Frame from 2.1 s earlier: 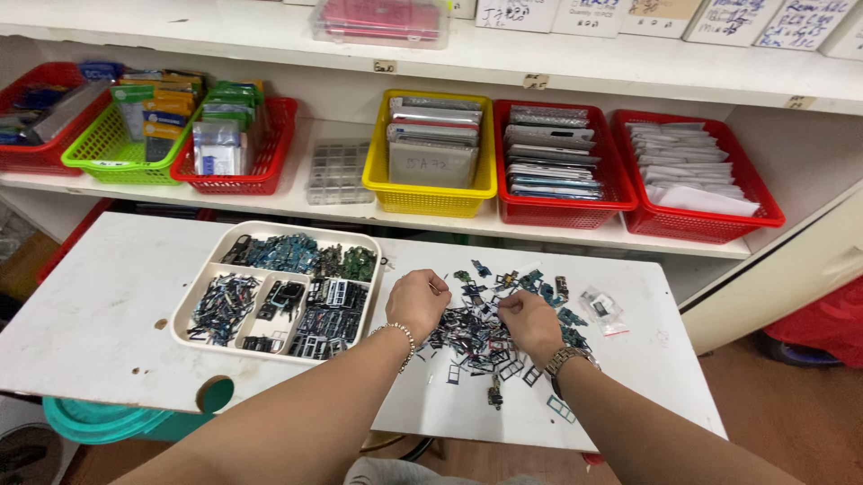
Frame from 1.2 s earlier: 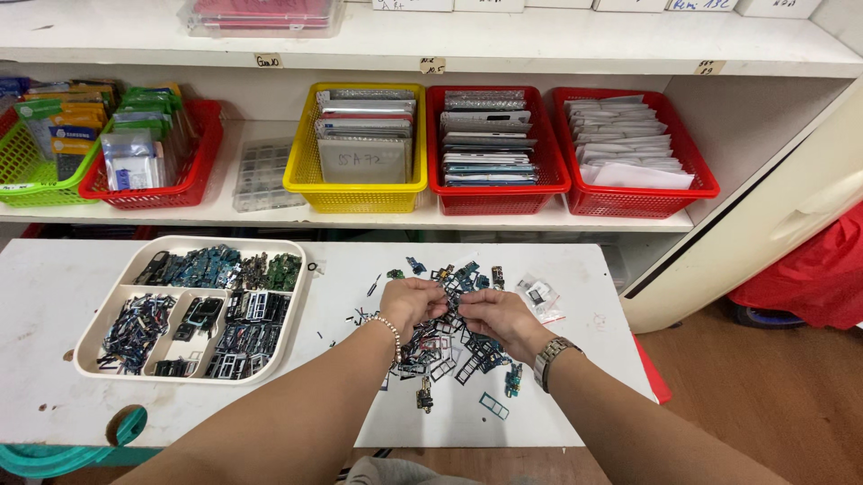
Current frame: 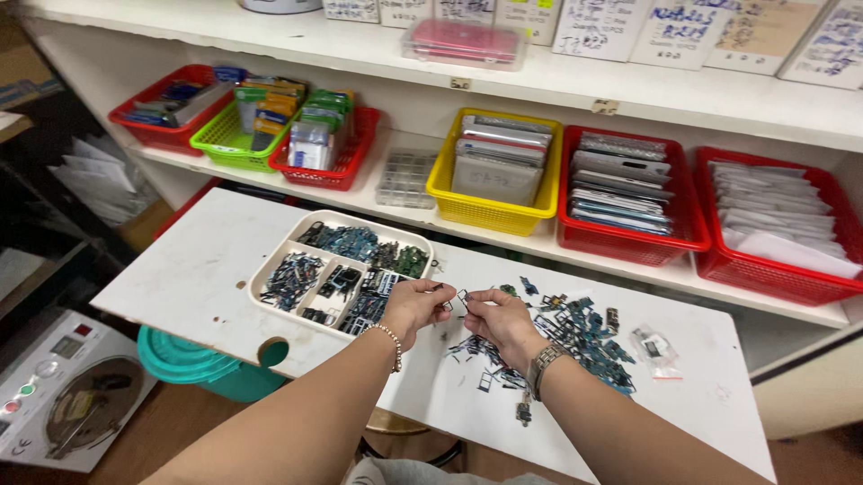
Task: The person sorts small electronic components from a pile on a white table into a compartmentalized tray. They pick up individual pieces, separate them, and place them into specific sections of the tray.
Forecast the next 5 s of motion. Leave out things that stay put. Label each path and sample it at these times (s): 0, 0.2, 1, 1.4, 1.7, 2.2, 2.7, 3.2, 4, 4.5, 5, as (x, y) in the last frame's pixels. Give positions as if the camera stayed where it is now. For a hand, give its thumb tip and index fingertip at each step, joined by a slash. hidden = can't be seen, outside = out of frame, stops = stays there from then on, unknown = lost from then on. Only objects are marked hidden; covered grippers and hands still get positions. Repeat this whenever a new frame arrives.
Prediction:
small dark SIM card trays: (457, 302) (410, 302) (362, 304) (355, 299) (356, 302) hidden hidden hidden hidden hidden hidden
small blue circuit boards: hidden hidden hidden hidden hidden hidden hidden (583, 309) (588, 300) (510, 277) (422, 261)
left hand: (452, 293)/(449, 295) (386, 288)/(386, 294) (360, 305)/(352, 290) (342, 300)/(351, 296) (343, 306)/(356, 303) (434, 297)/(437, 292) (535, 329)/(539, 324) (572, 319)/(564, 311) (576, 308)/(572, 300) (505, 286)/(501, 280) (411, 269)/(409, 265)
right hand: (471, 303)/(468, 302) (422, 307)/(413, 301) (368, 294)/(368, 295) (367, 295)/(371, 289) (361, 299)/(363, 292) (454, 288)/(460, 291) (576, 333)/(580, 331) (588, 331)/(605, 336) (593, 309)/(591, 308) (518, 282)/(514, 282) (432, 268)/(434, 263)

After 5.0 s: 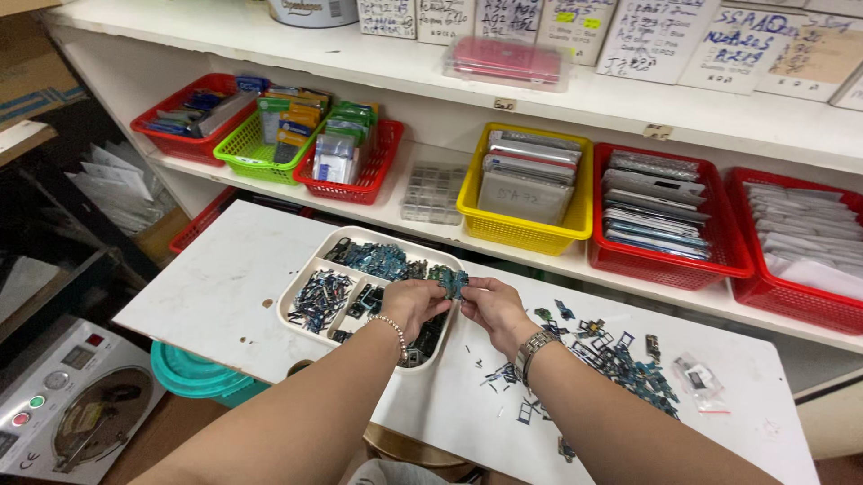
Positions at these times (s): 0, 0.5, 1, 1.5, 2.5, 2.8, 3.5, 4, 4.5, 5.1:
small blue circuit boards: (453, 283) (389, 262) (376, 257) hidden hidden hidden hidden hidden hidden hidden
light metallic SIM card trays: hidden hidden hidden hidden hidden (590, 393) (593, 374) (596, 379) (540, 344) (417, 308)
left hand: (441, 291)/(439, 286) (371, 264)/(368, 261) (367, 264)/(365, 253) (406, 259)/(402, 251) (564, 378)/(567, 376) (564, 388)/(564, 379) (568, 370)/(566, 362) (578, 373)/(581, 371) (536, 354)/(533, 351) (378, 318)/(382, 316)
right hand: (465, 291)/(466, 285) (402, 272)/(412, 263) (383, 269)/(388, 256) (413, 264)/(417, 260) (600, 404)/(601, 390) (599, 414)/(604, 391) (618, 377)/(614, 384) (611, 371)/(604, 374) (548, 341)/(546, 341) (424, 304)/(423, 305)

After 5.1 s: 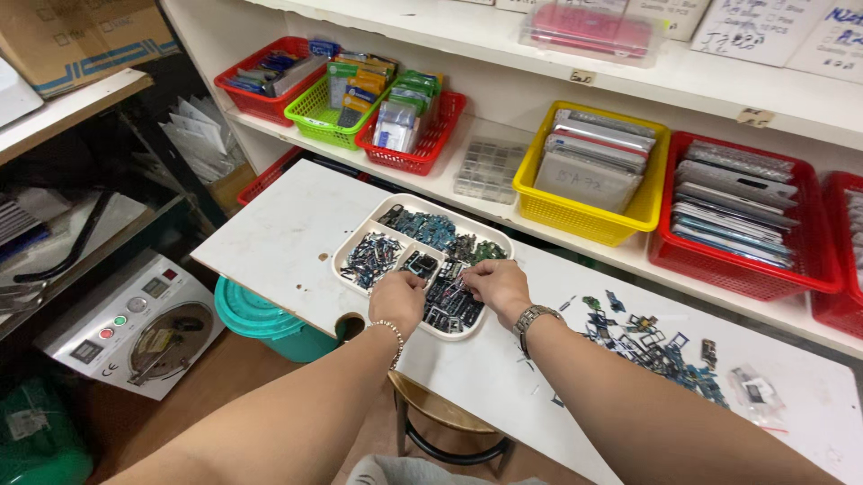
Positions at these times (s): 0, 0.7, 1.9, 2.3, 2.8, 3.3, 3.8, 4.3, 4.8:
light metallic SIM card trays: (458, 282) (433, 280) (437, 276) (443, 274) (441, 290) (437, 292) hidden hidden hidden
left hand: (418, 287)/(422, 285) (430, 298)/(427, 287) (436, 303)/(430, 291) (442, 304)/(428, 294) (437, 299)/(428, 290) (432, 289)/(428, 287) (431, 290)/(429, 287) (553, 331)/(553, 328) (621, 419)/(616, 399)
right hand: (466, 278)/(464, 279) (446, 278)/(449, 273) (444, 279)/(450, 265) (459, 270)/(466, 266) (449, 298)/(449, 296) (440, 298)/(443, 295) (448, 300)/(450, 298) (574, 334)/(573, 328) (642, 417)/(649, 404)

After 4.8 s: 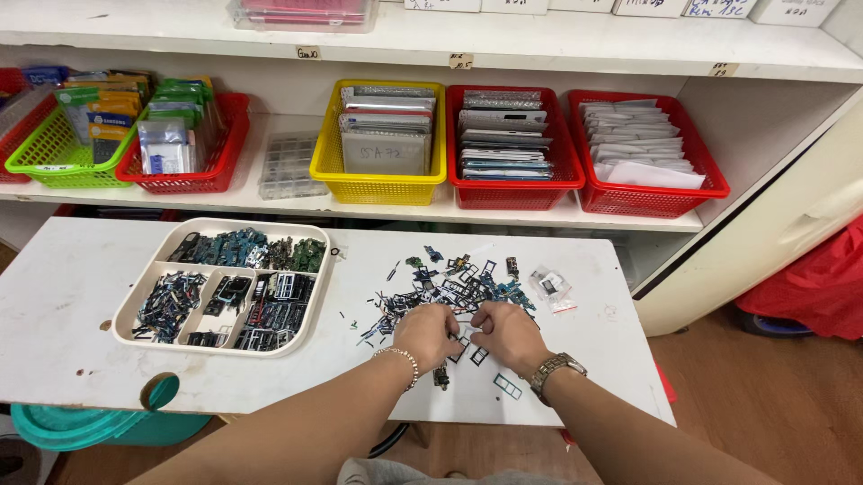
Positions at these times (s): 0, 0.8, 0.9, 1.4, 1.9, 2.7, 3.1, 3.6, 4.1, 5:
long SIM card trays: (465, 327) (458, 314) (450, 321) (442, 302) (370, 305) (258, 298) (255, 300) (262, 289) hidden hidden
left hand: (458, 352)/(451, 336) (449, 324)/(445, 318) (441, 315)/(437, 310) (431, 307)/(435, 301) (366, 305)/(367, 299) (241, 313)/(246, 308) (248, 308)/(253, 298) (254, 302)/(256, 289) (256, 291)/(262, 276) (379, 318)/(380, 311)
right hand: (476, 342)/(480, 328) (471, 332)/(478, 329) (470, 325)/(478, 324) (448, 298)/(450, 297) (376, 295)/(375, 294) (272, 297)/(274, 290) (266, 301)/(264, 298) (276, 290)/(275, 281) (269, 291)/(278, 269) (427, 299)/(428, 294)

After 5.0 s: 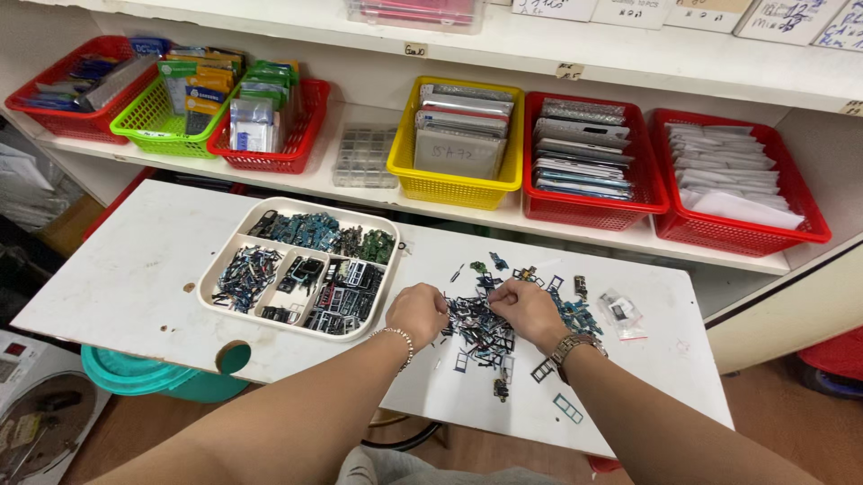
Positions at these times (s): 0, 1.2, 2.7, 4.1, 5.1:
left hand: (443, 321)/(443, 314) (428, 342)/(424, 341) (435, 297)/(433, 297) (397, 296)/(398, 292) (432, 346)/(430, 329)
right hand: (492, 309)/(492, 303) (454, 363)/(451, 345) (435, 291)/(435, 289) (428, 284)/(431, 281) (456, 344)/(454, 327)

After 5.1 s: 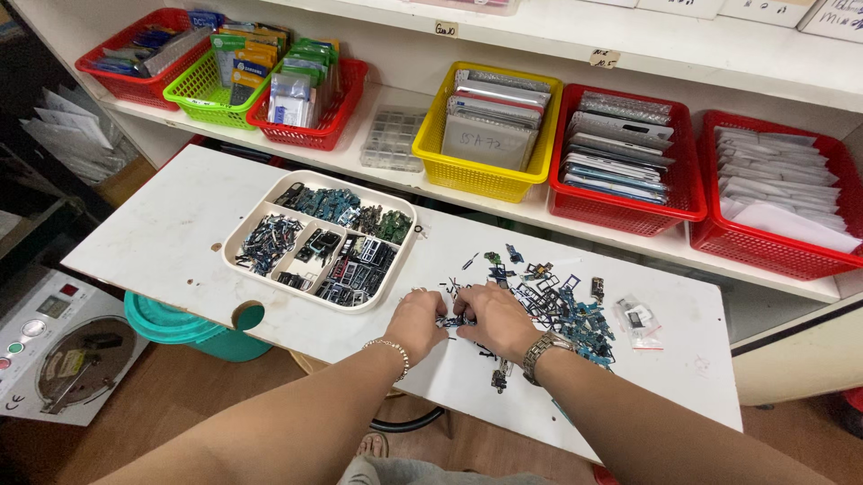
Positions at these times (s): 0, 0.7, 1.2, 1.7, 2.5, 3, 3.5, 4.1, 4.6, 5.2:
bunch of thin phone side buttons: (450, 322) (449, 313) (448, 294) (401, 256) (292, 233) (305, 226) hidden hidden hidden hidden
left hand: (440, 334)/(440, 316) (441, 317)/(440, 315) (447, 291)/(446, 292) (396, 255)/(399, 253) (291, 234)/(290, 238) (302, 234)/(298, 241) (373, 236)/(374, 239) (451, 320)/(444, 308) (453, 330)/(450, 324) (440, 304)/(440, 309)
right hand: (462, 334)/(463, 316) (453, 318)/(456, 308) (452, 285)/(451, 290) (402, 252)/(401, 249) (297, 228)/(293, 226) (309, 223)/(309, 221) (380, 232)/(379, 236) (500, 303)/(496, 295) (478, 333)/(478, 323) (466, 324)/(465, 315)

